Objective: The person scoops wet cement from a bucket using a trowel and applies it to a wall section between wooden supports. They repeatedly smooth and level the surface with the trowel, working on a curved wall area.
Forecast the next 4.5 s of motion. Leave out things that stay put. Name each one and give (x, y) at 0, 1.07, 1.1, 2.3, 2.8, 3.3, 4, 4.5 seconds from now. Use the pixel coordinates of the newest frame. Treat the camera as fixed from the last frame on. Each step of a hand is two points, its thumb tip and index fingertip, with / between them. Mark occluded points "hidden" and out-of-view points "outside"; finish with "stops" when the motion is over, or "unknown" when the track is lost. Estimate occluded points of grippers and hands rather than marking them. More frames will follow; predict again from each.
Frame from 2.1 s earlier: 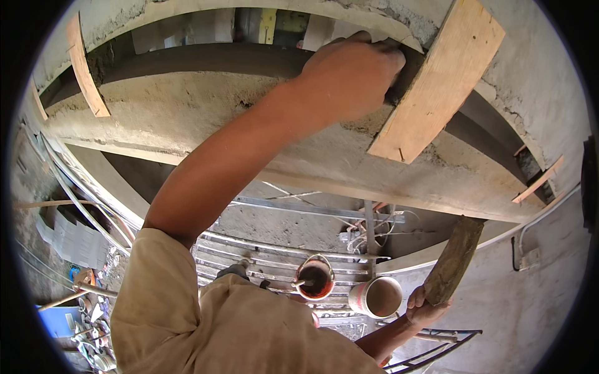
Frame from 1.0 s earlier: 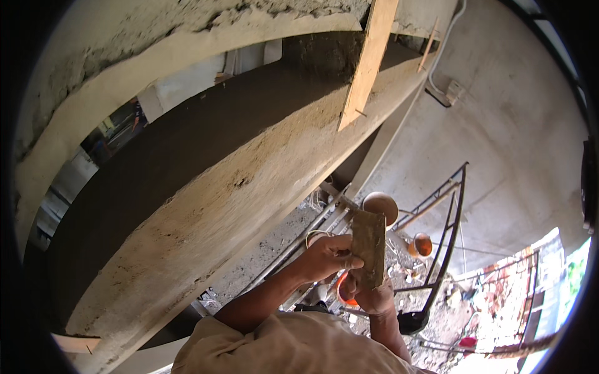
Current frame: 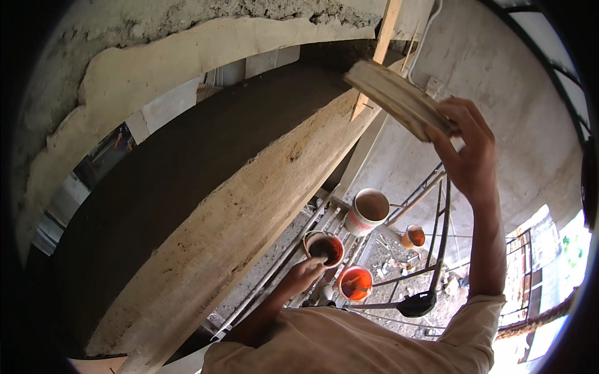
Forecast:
flat wooden float: (401, 100) (339, 60) (339, 61) (333, 55) (338, 53) (332, 54) (342, 55) (342, 62)
left hand: (322, 267)/(323, 263) (253, 322)/(252, 319) (253, 322)/(251, 319) (261, 319)/(258, 315) (257, 320)/(253, 315) (257, 321)/(254, 314) (255, 317)/(253, 313) (261, 313)/(257, 309)
right hand: (434, 128)/(441, 107) (372, 82)/(366, 74) (371, 83)/(364, 75) (376, 93)/(377, 95) (376, 85)/(378, 88) (369, 86)/(370, 91) (373, 82)/(376, 84) (382, 92)/(385, 93)

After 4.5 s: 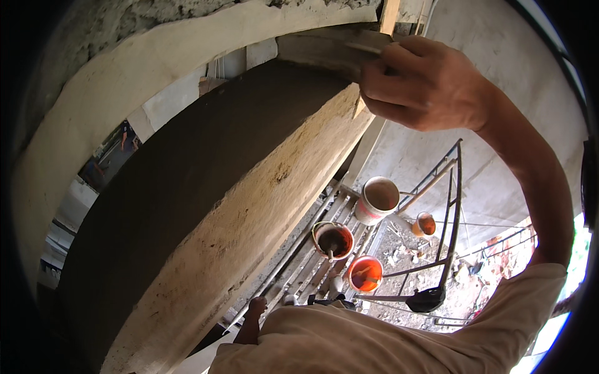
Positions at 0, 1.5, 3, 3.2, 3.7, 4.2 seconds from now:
flat wooden float: (335, 50) (403, 251) (324, 226) (323, 226) (316, 245) hidden
left hand: (270, 307)/(267, 303) (261, 260)/(259, 260) (244, 266)/(250, 268) (310, 262)/(289, 261) (332, 247)/(308, 243) (340, 246)/(324, 239)
right hand: (386, 84)/(389, 85) (404, 254)/(400, 247) (340, 223)/(334, 226) (340, 233)/(334, 228) (348, 234)/(343, 238) (345, 255)/(343, 252)

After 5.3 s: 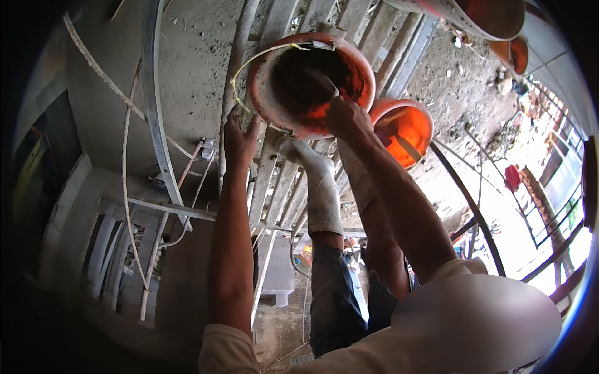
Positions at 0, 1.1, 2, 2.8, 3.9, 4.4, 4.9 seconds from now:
left hand: (260, 115)/(241, 106) (276, 267)/(275, 252) unknown
right hand: (334, 110)/(336, 110) outside unknown

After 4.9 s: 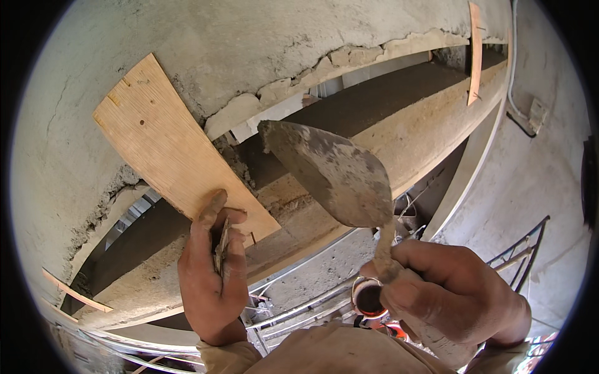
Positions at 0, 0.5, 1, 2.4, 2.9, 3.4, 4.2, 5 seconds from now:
flat wooden float: (222, 247) (234, 241) (237, 240) hidden hidden hidden (242, 247) (245, 241)
pointed metal trowel: (335, 176) (311, 199) (345, 208) (375, 304) (361, 299) (378, 291) (323, 195) (267, 224)
left hand: (234, 239)/(221, 197) (241, 243)/(229, 196) (239, 244)/(233, 192) (237, 230)/(226, 213) (238, 240)/(229, 220) unknown
right hand: (393, 290)/(372, 282) (335, 344)/(340, 328) (374, 363)/(383, 328) (371, 311)/(370, 312) (359, 304)/(357, 308) (386, 323)/(385, 318) (382, 316)/(364, 304) (329, 353)/(327, 310)

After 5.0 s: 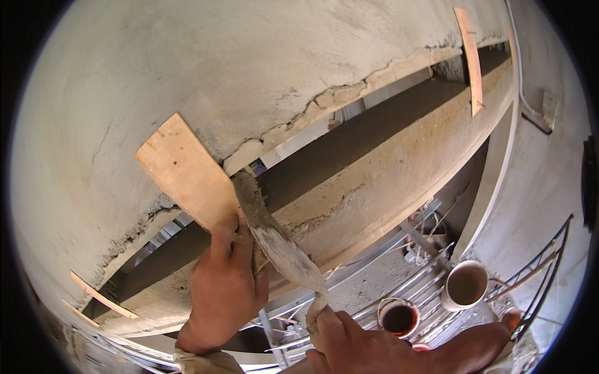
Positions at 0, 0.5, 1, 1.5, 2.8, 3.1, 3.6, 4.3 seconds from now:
flat wooden float: (259, 257) (257, 261) (259, 259) (261, 256) (217, 293) (241, 325) (224, 322) (251, 324)
pointed metal trowel: (281, 245) (298, 233) (313, 249) (287, 241) hidden (392, 323) stops
left hand: (258, 272)/(244, 214) (258, 274)/(243, 216) (262, 265)/(246, 211) (259, 273)/(246, 215) (253, 323)/(233, 263) (268, 339)/(246, 277) (245, 337)/(233, 284) (272, 335)/(262, 286)
right hand: (326, 355)/(326, 316) (325, 341)/(325, 317) (329, 373)/(341, 350) (310, 348)/(322, 327) (360, 281)/(346, 267) (287, 192)/(277, 174) (267, 180)/(265, 177) (289, 201)/(281, 191)

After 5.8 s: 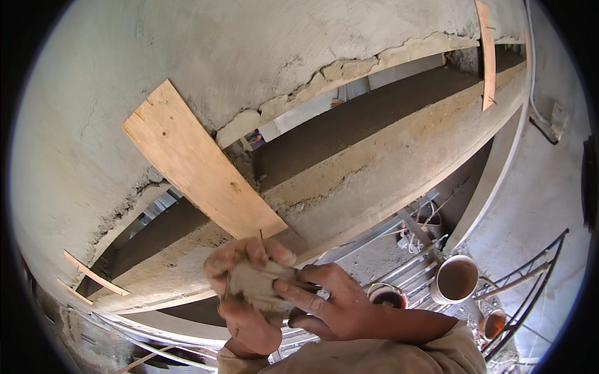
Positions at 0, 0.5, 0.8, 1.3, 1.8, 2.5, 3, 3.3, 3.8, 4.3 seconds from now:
flat wooden float: (267, 288) (319, 227) (284, 192) (244, 186) (241, 172) (246, 188) (242, 178) (265, 193) (274, 254) (382, 304)
left hand: (217, 319)/(234, 250) (249, 276)/(218, 210) (249, 236)/(241, 202) (240, 244)/(239, 211) (244, 244)/(242, 212) (248, 240)/(240, 208) (236, 238)/(237, 212) (235, 240)/(234, 222) (231, 246)/(226, 227) (340, 304)/(332, 282)
right hand: (293, 325)/(277, 283) (350, 249)/(320, 211) (309, 184)/(286, 190) (253, 203)/(271, 220) (254, 193)/(272, 208) (263, 214)/(271, 222) (253, 205)/(263, 214) (292, 217)/(297, 232) (311, 308)/(288, 252) (398, 305)/(382, 306)

